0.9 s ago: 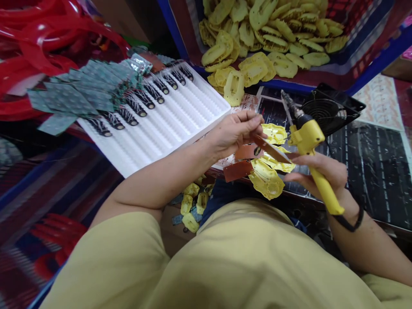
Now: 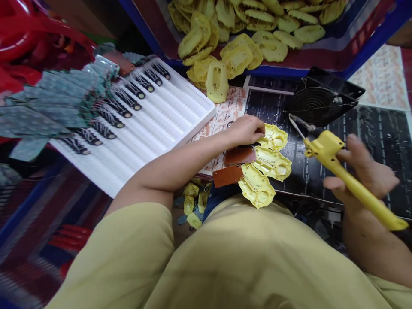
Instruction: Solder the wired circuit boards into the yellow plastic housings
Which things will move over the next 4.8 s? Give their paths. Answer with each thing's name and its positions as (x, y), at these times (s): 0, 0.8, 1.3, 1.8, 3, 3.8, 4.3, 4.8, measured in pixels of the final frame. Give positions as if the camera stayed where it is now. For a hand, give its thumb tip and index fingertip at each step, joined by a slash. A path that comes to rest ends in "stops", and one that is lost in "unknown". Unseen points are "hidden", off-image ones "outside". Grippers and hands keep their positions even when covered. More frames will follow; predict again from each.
yellow soldering gun: (336, 163) (311, 170) (305, 171) (322, 171) (331, 159) (312, 162) (320, 164) (322, 163)
right hand: (316, 169)/(332, 143) (300, 171)/(307, 164) (296, 173)/(301, 175) (303, 172)/(311, 173) (327, 156)/(332, 159) (299, 165)/(306, 163) (310, 166)/(316, 165) (311, 163)/(319, 164)

